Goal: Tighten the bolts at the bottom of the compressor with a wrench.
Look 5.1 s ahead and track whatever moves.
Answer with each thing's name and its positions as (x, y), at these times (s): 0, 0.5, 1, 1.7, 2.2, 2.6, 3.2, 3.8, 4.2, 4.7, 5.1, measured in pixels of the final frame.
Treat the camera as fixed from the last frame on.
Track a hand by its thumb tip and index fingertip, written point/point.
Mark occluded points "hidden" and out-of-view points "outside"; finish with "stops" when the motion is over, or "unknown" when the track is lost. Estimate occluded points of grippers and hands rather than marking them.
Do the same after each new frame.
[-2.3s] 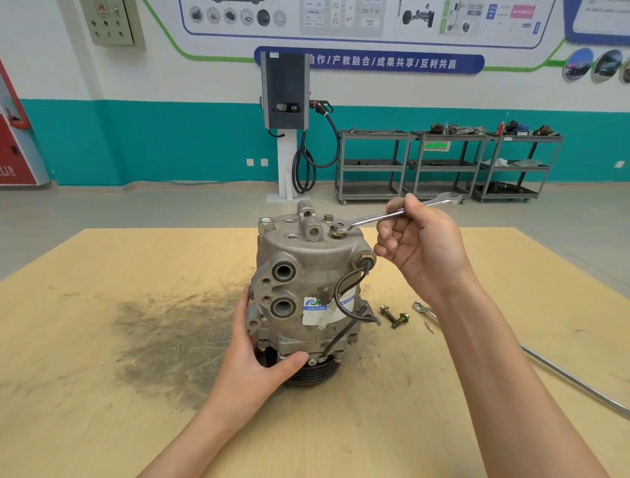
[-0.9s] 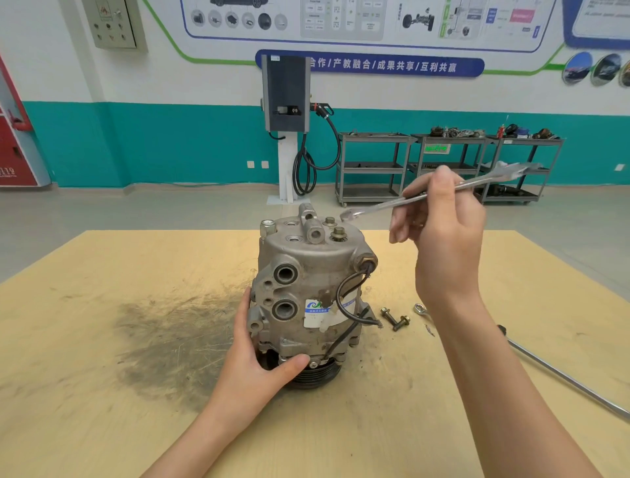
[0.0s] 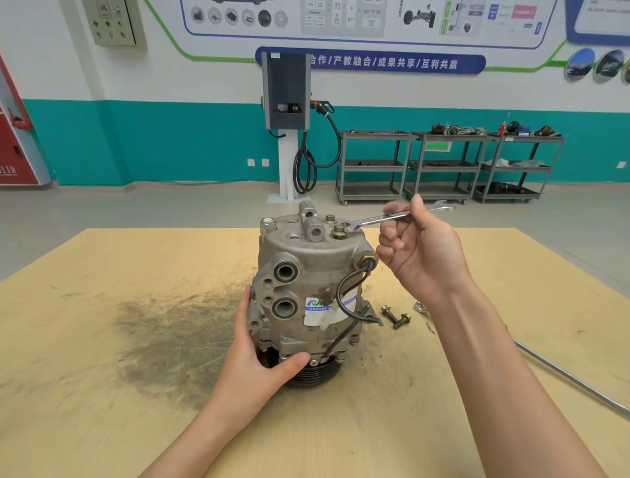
silver open-end wrench: (399, 215) (404, 212) (414, 209) (425, 186) (403, 213) (389, 221) (402, 213) (408, 207) (410, 203) (403, 207) (395, 213)
right hand: (412, 197)/(384, 209) (421, 190)/(388, 207) (417, 190)/(384, 213) (433, 156)/(395, 191) (414, 194)/(385, 207) (399, 204)/(376, 215) (416, 192)/(382, 213) (390, 186)/(372, 204) (431, 176)/(395, 200) (420, 183)/(386, 203) (408, 194)/(382, 207)

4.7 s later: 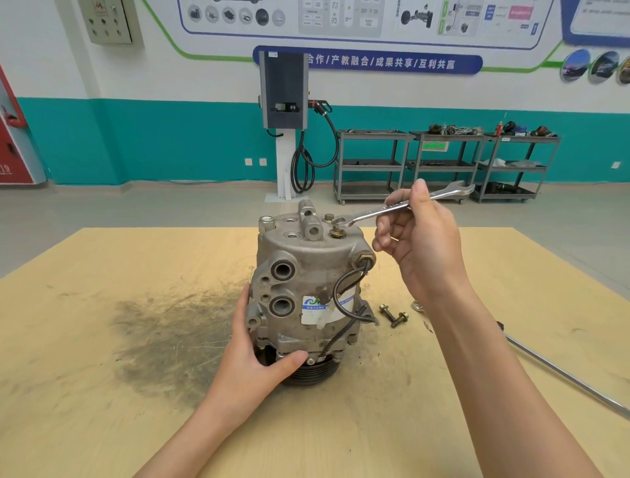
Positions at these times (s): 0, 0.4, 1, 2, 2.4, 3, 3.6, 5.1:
silver open-end wrench: (401, 206) (392, 212) (389, 218) (411, 213) (421, 185) (397, 213) (378, 213) (400, 211)
right hand: (417, 182)/(384, 202) (405, 193)/(380, 206) (399, 200)/(377, 212) (396, 192)/(377, 215) (415, 161)/(385, 192) (411, 193)/(383, 208) (382, 198)/(368, 209) (412, 191)/(388, 206)

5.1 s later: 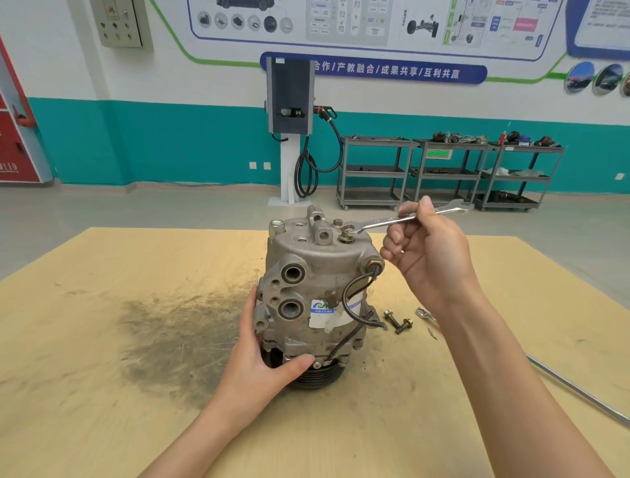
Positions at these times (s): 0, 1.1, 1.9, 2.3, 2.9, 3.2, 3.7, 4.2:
silver open-end wrench: (408, 218) (415, 225) (421, 222) (419, 229) (411, 219) (419, 220) (433, 210) (405, 217)
right hand: (420, 198)/(396, 213) (408, 202)/(391, 224) (428, 199)/(406, 220) (412, 204)/(390, 221) (426, 197)/(401, 215) (422, 194)/(401, 218) (442, 181)/(416, 205) (418, 196)/(392, 215)

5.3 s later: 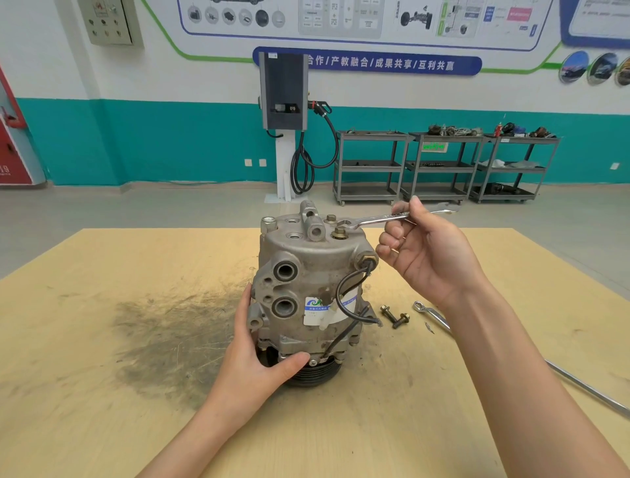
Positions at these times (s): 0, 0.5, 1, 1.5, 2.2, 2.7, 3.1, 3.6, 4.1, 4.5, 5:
silver open-end wrench: (401, 216) (404, 215) (408, 212) (407, 217) (410, 208) (405, 212) (416, 206) (418, 204) (424, 199) (412, 208) (399, 221)
right hand: (408, 197)/(392, 211) (411, 193)/(392, 212) (421, 189)/(394, 211) (386, 196)/(375, 219) (423, 186)/(394, 204) (415, 189)/(389, 208) (426, 182)/(397, 206) (414, 178)/(396, 207) (412, 172)/(393, 200) (428, 182)/(398, 204) (408, 199)/(388, 216)

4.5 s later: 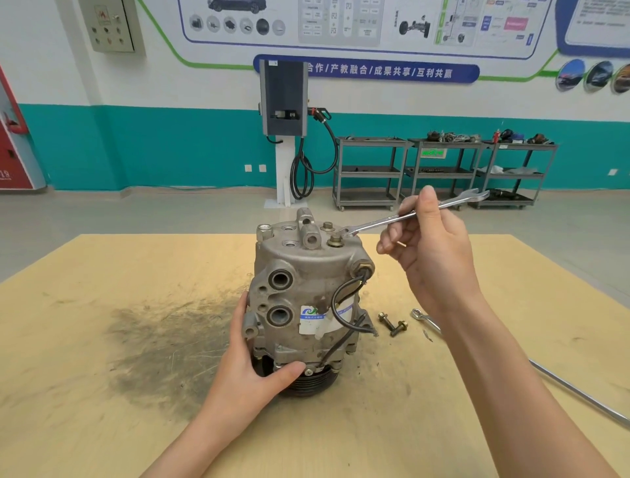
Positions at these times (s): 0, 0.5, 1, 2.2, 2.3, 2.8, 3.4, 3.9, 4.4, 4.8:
silver open-end wrench: (408, 216) (396, 228) (411, 228) (403, 217) (406, 215) (402, 215) (413, 210) (413, 211) (420, 205) (409, 214)
right hand: (425, 189)/(395, 212) (405, 206)/(385, 223) (420, 204)/(390, 225) (415, 190)/(386, 216) (416, 188)/(386, 216) (375, 196)/(373, 224) (426, 180)/(393, 208) (402, 184)/(386, 216) (416, 178)/(392, 208) (424, 186)/(389, 211)

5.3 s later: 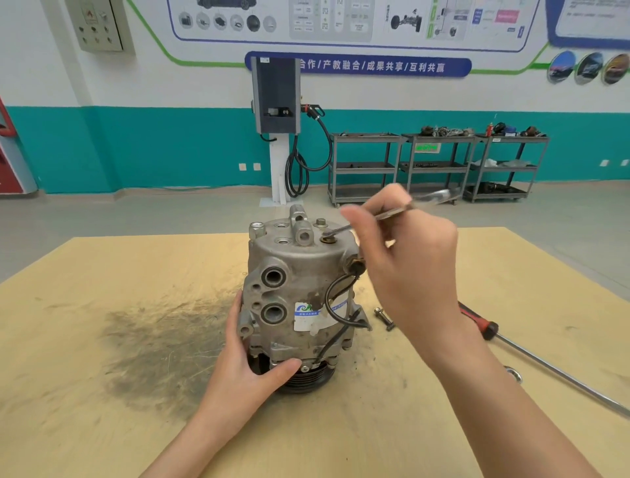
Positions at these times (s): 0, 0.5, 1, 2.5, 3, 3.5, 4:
silver open-end wrench: (382, 216) (407, 205) (402, 206) (385, 211) (401, 205) (364, 228) (405, 204)
right hand: (350, 203)/(357, 225) (422, 176)/(385, 204) (406, 179)/(381, 208) (356, 198)/(355, 216) (398, 181)/(377, 206) (329, 217)/(348, 233) (405, 179)/(385, 203)

